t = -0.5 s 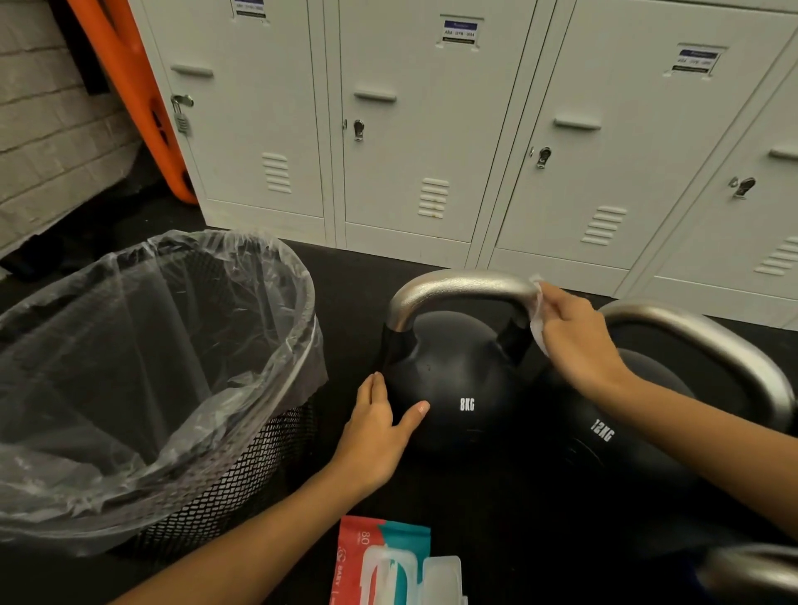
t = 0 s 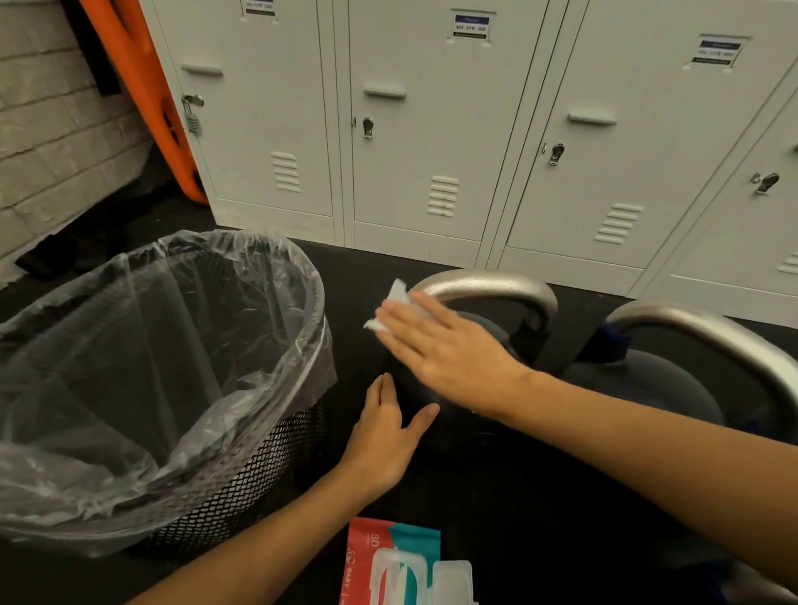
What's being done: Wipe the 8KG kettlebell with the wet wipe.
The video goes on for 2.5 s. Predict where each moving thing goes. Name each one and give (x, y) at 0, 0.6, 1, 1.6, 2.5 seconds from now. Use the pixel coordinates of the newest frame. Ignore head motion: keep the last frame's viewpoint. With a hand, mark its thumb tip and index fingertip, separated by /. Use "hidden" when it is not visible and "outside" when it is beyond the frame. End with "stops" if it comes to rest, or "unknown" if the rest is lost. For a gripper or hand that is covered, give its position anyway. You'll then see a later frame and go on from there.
white wet wipe: (391, 307) (534, 272) (488, 273) (387, 363) (408, 359)
left hand: (435, 402)/(388, 364) (433, 403)/(387, 364) (432, 397)/(390, 352) (418, 376)/(370, 331) (408, 386)/(379, 332)
right hand: (425, 350)/(392, 326) (562, 293)/(526, 258) (494, 271)/(477, 266) (430, 378)/(400, 363) (418, 368)/(411, 363)

